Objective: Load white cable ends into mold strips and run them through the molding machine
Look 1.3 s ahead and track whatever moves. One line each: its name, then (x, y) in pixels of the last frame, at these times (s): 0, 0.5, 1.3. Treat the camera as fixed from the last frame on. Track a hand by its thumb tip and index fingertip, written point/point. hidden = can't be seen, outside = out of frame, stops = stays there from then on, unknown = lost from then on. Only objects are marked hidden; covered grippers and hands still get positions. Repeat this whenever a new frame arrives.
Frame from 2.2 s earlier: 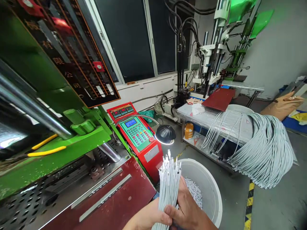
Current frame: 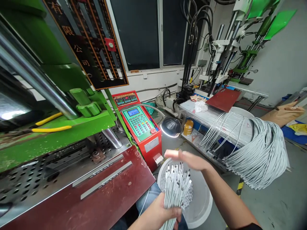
large bundle of white cables: (174, 195) (164, 210) (147, 207)
left hand: (184, 214)/(181, 209) (182, 219)/(179, 219) (160, 206)/(161, 209)
right hand: (179, 152)/(167, 152) (165, 179)/(148, 173) (148, 183)/(151, 186)

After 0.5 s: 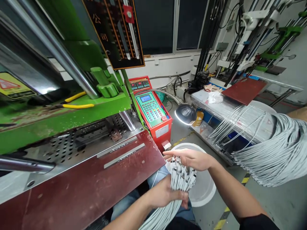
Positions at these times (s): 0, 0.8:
large bundle of white cables: (177, 188) (160, 184)
left hand: (193, 199)/(189, 198) (172, 185)/(171, 187)
right hand: (180, 163)/(162, 155) (157, 165)/(160, 168)

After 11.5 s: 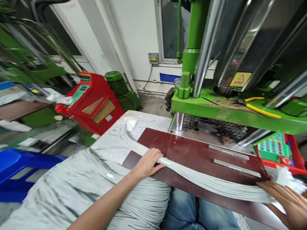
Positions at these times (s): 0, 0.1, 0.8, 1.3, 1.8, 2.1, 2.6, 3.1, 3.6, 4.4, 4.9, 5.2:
large bundle of white cables: (180, 169) (180, 170) (177, 163) (200, 172) (215, 173) (218, 173) (223, 173) (226, 176) (227, 173) (232, 177) stops
left hand: (163, 165)/(162, 158) (163, 168)/(162, 158) (184, 170)/(180, 162) (211, 178)/(207, 168) (218, 180)/(214, 169) (229, 177)/(225, 170) (234, 176)/(230, 170) (231, 178)/(227, 169) (233, 174)/(228, 173) (234, 180)/(231, 178) (233, 181)/(229, 173) (232, 182)/(227, 172)

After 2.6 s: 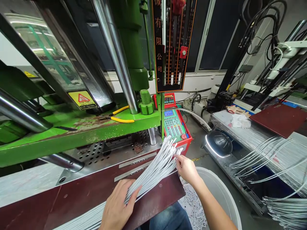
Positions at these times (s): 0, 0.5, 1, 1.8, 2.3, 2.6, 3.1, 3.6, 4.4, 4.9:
large bundle of white cables: (132, 190) (139, 189) (141, 184) (145, 185) (150, 182) (150, 182) (150, 182) (150, 180) outside outside
left hand: (138, 188)/(136, 182) (145, 186)/(144, 178) (143, 182)/(141, 184) (145, 188)/(145, 186) (148, 187)/(148, 180) (148, 189)/(146, 180) (148, 189)/(146, 180) (146, 183)/(148, 185) (66, 214)/(72, 220) (120, 206)/(120, 204)
right hand: (178, 160)/(173, 157) (181, 163)/(181, 165) (178, 158)/(180, 161) (178, 151)/(178, 153) (171, 151)/(173, 152) (173, 152)/(174, 151) (177, 147)/(178, 146) (173, 149)/(176, 152) (152, 163)/(154, 158) (138, 174)/(140, 171)

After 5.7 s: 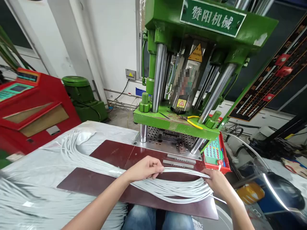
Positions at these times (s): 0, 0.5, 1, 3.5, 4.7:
small bunch of white cables: (175, 170) (181, 177) (176, 177) (197, 200) (174, 202)
left hand: (165, 168)/(160, 174) (177, 182)/(172, 183) (179, 175)/(175, 180) (201, 206)/(202, 224) (177, 193)/(181, 200)
right hand: (204, 173)/(201, 176) (210, 182)/(210, 170) (186, 172)/(176, 176) (197, 185)/(185, 195) (177, 168)/(177, 164)

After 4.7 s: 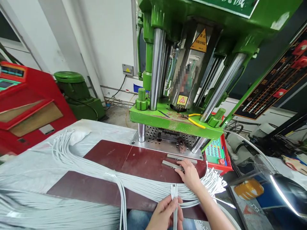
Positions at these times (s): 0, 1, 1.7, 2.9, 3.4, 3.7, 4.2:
small bunch of white cables: (175, 208) (185, 220) (182, 222) (180, 217) (183, 217) stops
metal mold strip: (173, 165) (191, 183) (189, 185) stops
left hand: (178, 198)/(182, 204) (193, 207)/(192, 222) (192, 209)/(190, 220) (190, 205)/(183, 218) (187, 200)/(185, 208) (186, 201)/(181, 218) (184, 202)/(180, 216)
right hand: (177, 169)/(177, 165) (191, 181)/(183, 173) (188, 180)/(180, 175) (189, 183)/(179, 178) (191, 185)/(182, 179) stops

